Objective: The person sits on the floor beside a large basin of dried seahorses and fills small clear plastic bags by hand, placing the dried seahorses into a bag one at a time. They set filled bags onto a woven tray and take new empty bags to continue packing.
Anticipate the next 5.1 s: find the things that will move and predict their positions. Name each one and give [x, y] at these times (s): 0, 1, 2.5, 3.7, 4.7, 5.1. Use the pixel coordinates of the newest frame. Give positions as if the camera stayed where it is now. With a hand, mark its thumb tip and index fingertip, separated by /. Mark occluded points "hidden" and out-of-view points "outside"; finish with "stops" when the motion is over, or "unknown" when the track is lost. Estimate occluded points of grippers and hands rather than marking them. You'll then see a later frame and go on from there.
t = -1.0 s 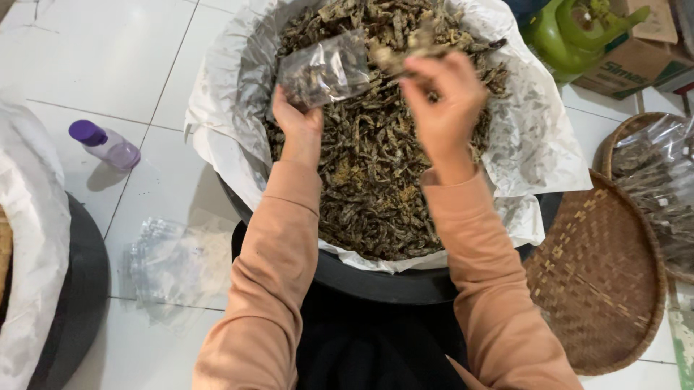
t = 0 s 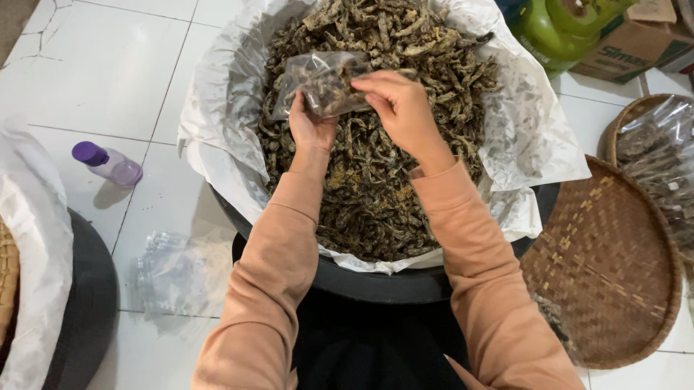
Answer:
clear plastic bag of dried seahorses: [323, 85] [323, 73] [317, 73] [288, 71] [334, 86] [327, 82]
left hand: [299, 93]/[314, 81] [318, 73]/[330, 70] [287, 66]/[306, 61] [238, 82]/[255, 66] [309, 87]/[326, 77] [288, 91]/[307, 74]
right hand: [364, 102]/[357, 84] [359, 95]/[355, 80] [355, 102]/[355, 95] [325, 169]/[298, 136] [358, 103]/[365, 86] [364, 115]/[363, 85]

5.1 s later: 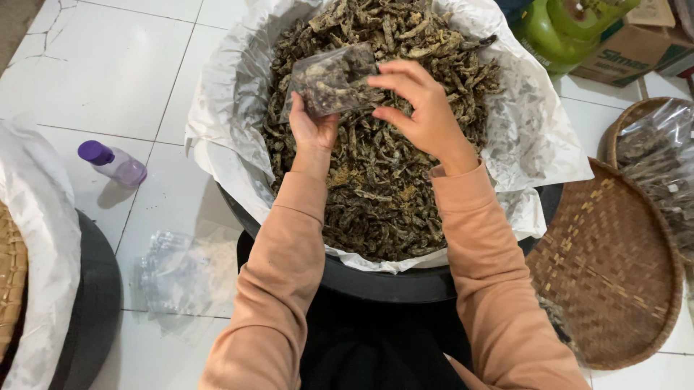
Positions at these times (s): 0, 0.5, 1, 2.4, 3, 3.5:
clear plastic bag of dried seahorses: [334, 82] [341, 83] [337, 87] [319, 84] [453, 117] [610, 328]
left hand: [294, 92]/[313, 75] [306, 80]/[325, 72] [299, 84]/[321, 70] [285, 81]/[306, 66] [433, 147]/[449, 148] unknown
right hand: [372, 115]/[371, 85] [391, 88]/[395, 85] [382, 91]/[386, 84] [394, 103]/[388, 100] [456, 188]/[483, 145] [587, 352]/[632, 345]

